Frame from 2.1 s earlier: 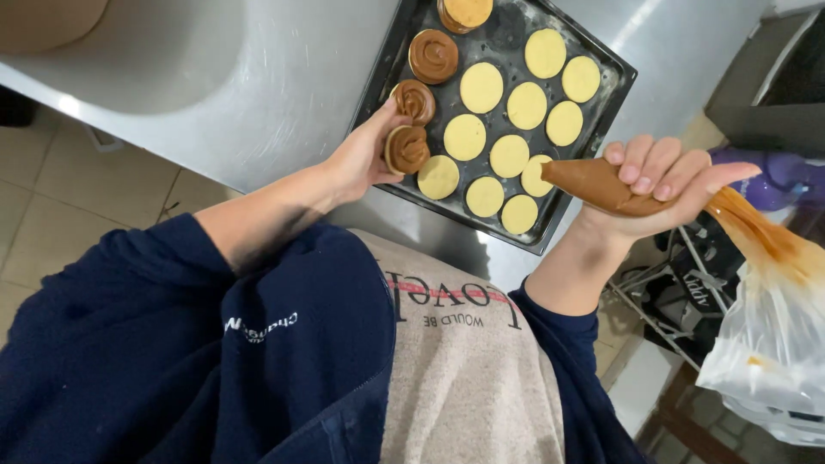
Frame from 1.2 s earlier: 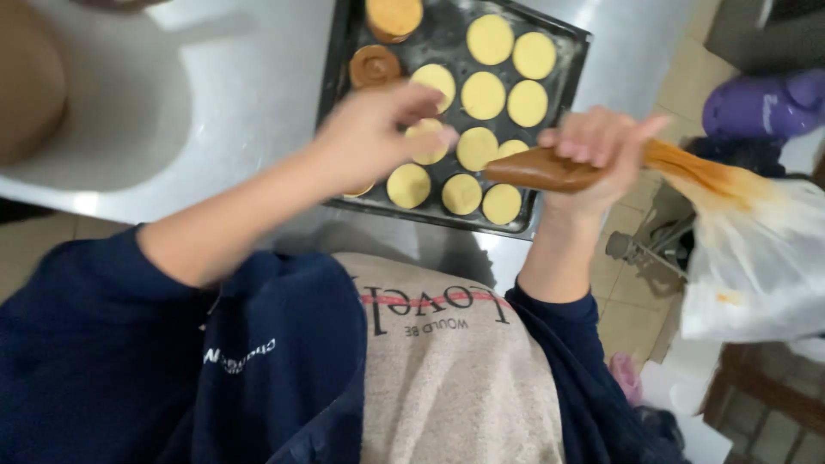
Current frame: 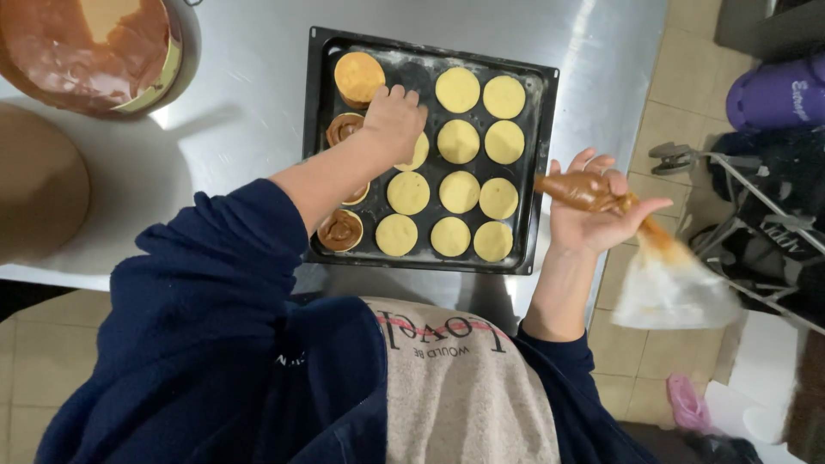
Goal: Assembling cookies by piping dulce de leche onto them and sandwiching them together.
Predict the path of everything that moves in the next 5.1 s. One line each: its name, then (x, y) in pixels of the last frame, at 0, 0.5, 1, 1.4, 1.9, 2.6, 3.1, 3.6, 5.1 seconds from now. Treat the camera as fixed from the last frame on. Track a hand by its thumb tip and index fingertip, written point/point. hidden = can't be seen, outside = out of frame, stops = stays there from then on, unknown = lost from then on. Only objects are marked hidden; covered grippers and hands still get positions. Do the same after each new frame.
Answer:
piping bag of dulce de leche: (616, 204) (592, 189) (557, 176) (543, 178) (538, 183) (546, 173) (513, 210) (556, 178) (533, 174)
round yellow cookie: (410, 148) (439, 160) (443, 174) (435, 175) (437, 180) (439, 184) (429, 171) (434, 186) (431, 179)
left hand: (401, 153)/(412, 118) (441, 152)/(448, 144) (418, 157)/(449, 148) (414, 160)/(443, 138) (417, 165)/(447, 145) (417, 169)/(449, 148) (404, 159)/(434, 134) (410, 171)/(438, 142) (407, 168)/(436, 139)
right hand: (679, 198)/(616, 197) (637, 164)/(582, 186) (601, 158)/(545, 175) (583, 160)/(533, 176) (574, 169)/(523, 186) (589, 154)/(538, 175) (539, 203)/(508, 216) (598, 157)/(549, 181) (552, 158)/(526, 180)

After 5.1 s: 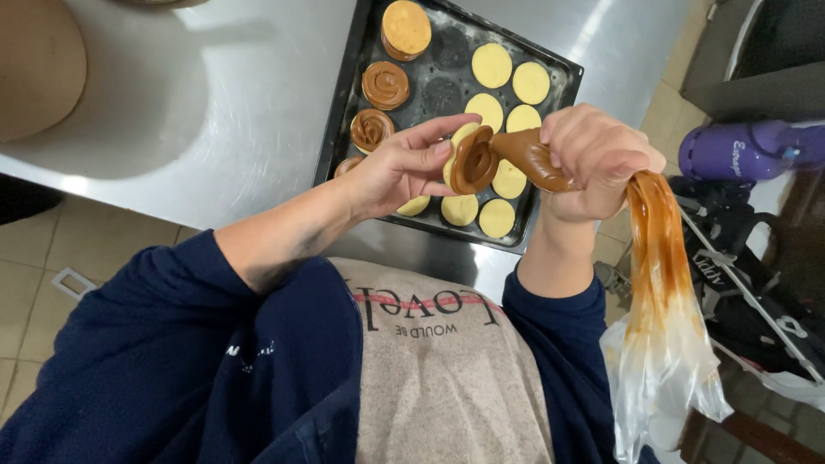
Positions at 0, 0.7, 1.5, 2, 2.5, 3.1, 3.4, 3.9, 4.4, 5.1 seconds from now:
piping bag of dulce de leche: (603, 173) (584, 179) (656, 246) (648, 244) (695, 229) (657, 223) (607, 198) (582, 191) (584, 188) (585, 179)
round yellow cookie: (470, 159) (465, 159) (434, 97) stops
round yellow cookie: (431, 149) (431, 149) (431, 149) (431, 149) (431, 149) (432, 157) (458, 157) (481, 163) (482, 173) (480, 179)
left hand: (447, 141)/(478, 118) (444, 142)/(471, 122) (399, 56)/(433, 81) (391, 93)/(387, 99) (435, 197)/(433, 173) (421, 165)/(421, 138) (457, 153)/(461, 145) (460, 143)/(490, 136) (464, 154)/(494, 145) (467, 160)/(493, 149)
right hand: (639, 160)/(585, 178) (611, 171)/(560, 183) (734, 250)/(656, 250) (711, 245)/(642, 253) (717, 197)/(687, 198) (728, 221)/(646, 216) (656, 175)/(593, 191) (621, 179)/(563, 187) (628, 178)/(566, 193) (623, 162)/(566, 186)

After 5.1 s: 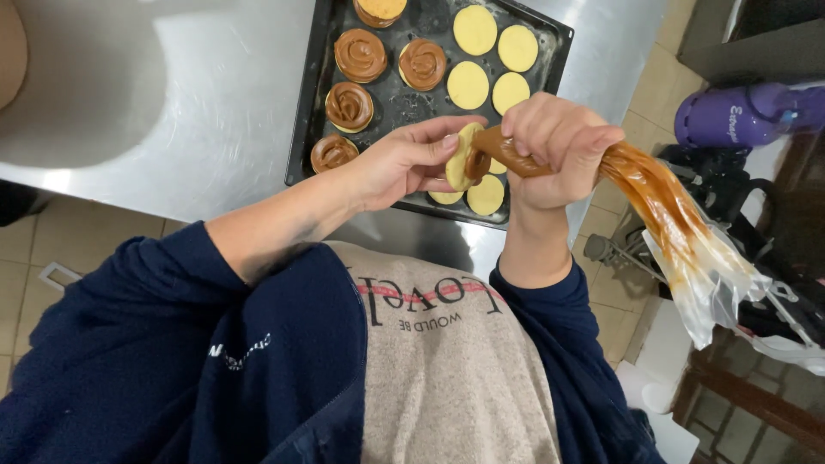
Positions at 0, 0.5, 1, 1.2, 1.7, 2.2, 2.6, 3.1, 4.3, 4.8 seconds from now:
piping bag of dulce de leche: (580, 155) (566, 187) (590, 147) (583, 154) (560, 190) (577, 154) (564, 163) (622, 152) (629, 212) (618, 218)
round yellow cookie: (467, 157) (459, 142) (468, 157) (465, 157) (459, 136) (464, 156) (460, 147) (459, 176) (365, 99) (365, 99)
round yellow cookie: (400, 179) (400, 179) (400, 179) (400, 179) (400, 179) (400, 179) (400, 179) (400, 179) (400, 179) (377, 156)
left hand: (453, 136)/(482, 123) (437, 119)/(468, 104) (449, 141)/(478, 125) (452, 142)/(478, 126) (433, 115)/(464, 106) (447, 140)/(475, 124) (440, 129)/(467, 117) (451, 159)/(470, 145) (394, 97)/(374, 79) (369, 171)/(355, 141)
right hand: (622, 135)/(560, 163) (582, 175)/(541, 197) (632, 125)/(573, 156) (612, 133)/(560, 160) (567, 183)/(532, 195) (590, 140)/(557, 161) (562, 157)/(538, 180) (679, 144)/(610, 157) (681, 212)/(625, 218) (667, 210)/(615, 226)

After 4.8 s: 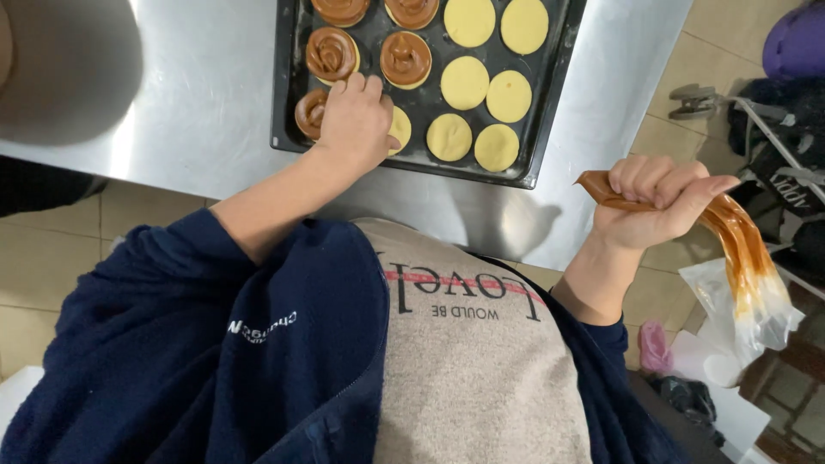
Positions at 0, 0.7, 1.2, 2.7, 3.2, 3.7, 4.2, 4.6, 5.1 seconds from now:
piping bag of dulce de leche: (673, 197) (660, 175) (653, 187) (650, 186) (641, 189) (647, 186) stops
round yellow cookie: (393, 130) (351, 93) outside (309, 0) stops
round yellow cookie: (464, 82) (464, 82) (464, 82) (464, 82) (443, 91) (412, 4) outside (396, 12) (396, 12)
left hand: (393, 146)/(379, 114) (366, 99)/(361, 71) outside (355, 77)/outside (443, 116)/(427, 66) (415, 19)/outside (363, 2)/outside (401, 63)/outside (408, 79)/outside
right hand: (737, 188)/(668, 206) (718, 159)/(651, 190) (715, 167)/(646, 198) (710, 162)/(644, 195) (699, 166)/(634, 198) (708, 161)/(640, 194) (701, 162)/(636, 198) (706, 163)/(637, 195) (707, 158)/(638, 193)

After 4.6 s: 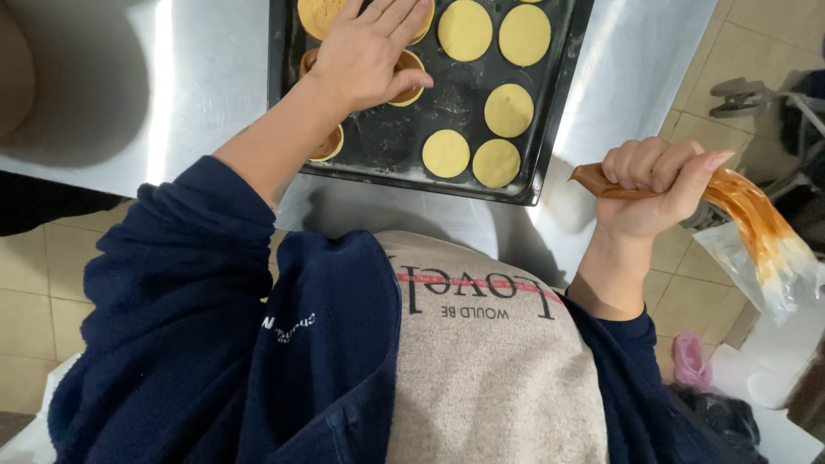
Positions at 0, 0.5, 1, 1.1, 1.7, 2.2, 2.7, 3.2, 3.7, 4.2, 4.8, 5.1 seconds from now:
round yellow cookie: (446, 153) (446, 153) (446, 153) (446, 153) (447, 154) (417, 61) stops
round yellow cookie: (496, 162) (496, 162) (496, 162) (496, 162) (496, 162) (496, 162) (496, 162) (496, 162) (496, 162) (501, 171) (333, 44) (345, 57)
left hand: (422, 74)/(417, 4) (428, 88)/outside (427, 91)/(422, 12) (439, 119)/(444, 34) (437, 154)/(442, 137) (394, 76)/(403, 53) (410, 135)/(415, 68) (419, 158)/(417, 69) (478, 165)/(492, 136) (491, 161)/(511, 149) (326, 62)/(325, 53) (338, 69)/(339, 64)
right hand: (734, 159)/(663, 194) (735, 154)/(664, 192) (742, 155)/(667, 189) (743, 157)/(669, 190) (740, 158)/(668, 189) (731, 157)/(660, 189) (726, 153)/(656, 187) (721, 154)/(652, 187) (727, 154)/(655, 189) stops

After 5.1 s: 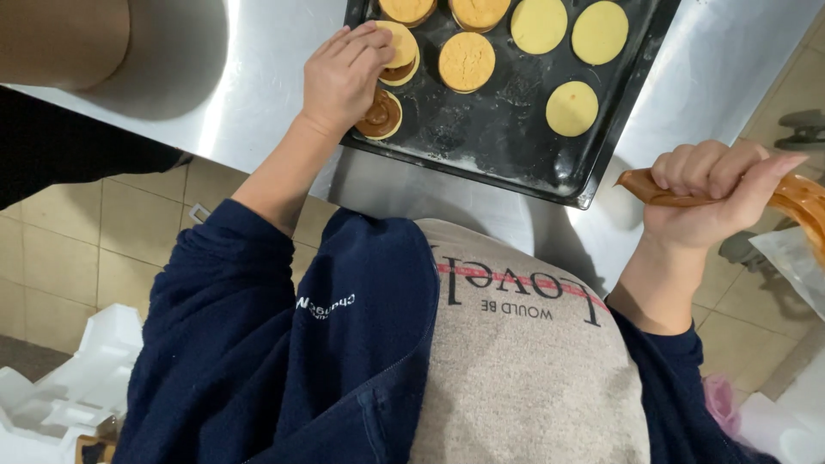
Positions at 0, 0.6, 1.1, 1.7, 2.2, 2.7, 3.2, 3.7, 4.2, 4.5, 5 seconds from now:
piping bag of dulce de leche: (728, 189) (728, 188) (724, 187) (729, 187) (735, 194) (724, 178) (725, 173) (734, 178) (734, 177) (737, 176) (744, 193)
round yellow cookie: (571, 108) (571, 108) (571, 108) (571, 108) (579, 123) (478, 140) (374, 102) (381, 107) stops
left hand: (383, 58)/(385, 52) (417, 131)/(395, 46) (420, 136)/(397, 49) (510, 123)/(513, 65) (555, 119)/(588, 94) (468, 153)/(474, 135) (369, 115)/(369, 105) (382, 154)/(379, 119) (402, 180)/(394, 108) (400, 181)/(394, 110) (441, 181)/(440, 106)
right hand: (796, 166)/(720, 203) (795, 164)/(718, 200) (788, 163)/(713, 200) (798, 161)/(711, 197) (814, 168)/(723, 204) (793, 147)/(709, 189) (784, 146)/(723, 184) (796, 150)/(725, 192) (800, 151)/(725, 189) (806, 152)/(728, 190) (804, 153)/(726, 203)

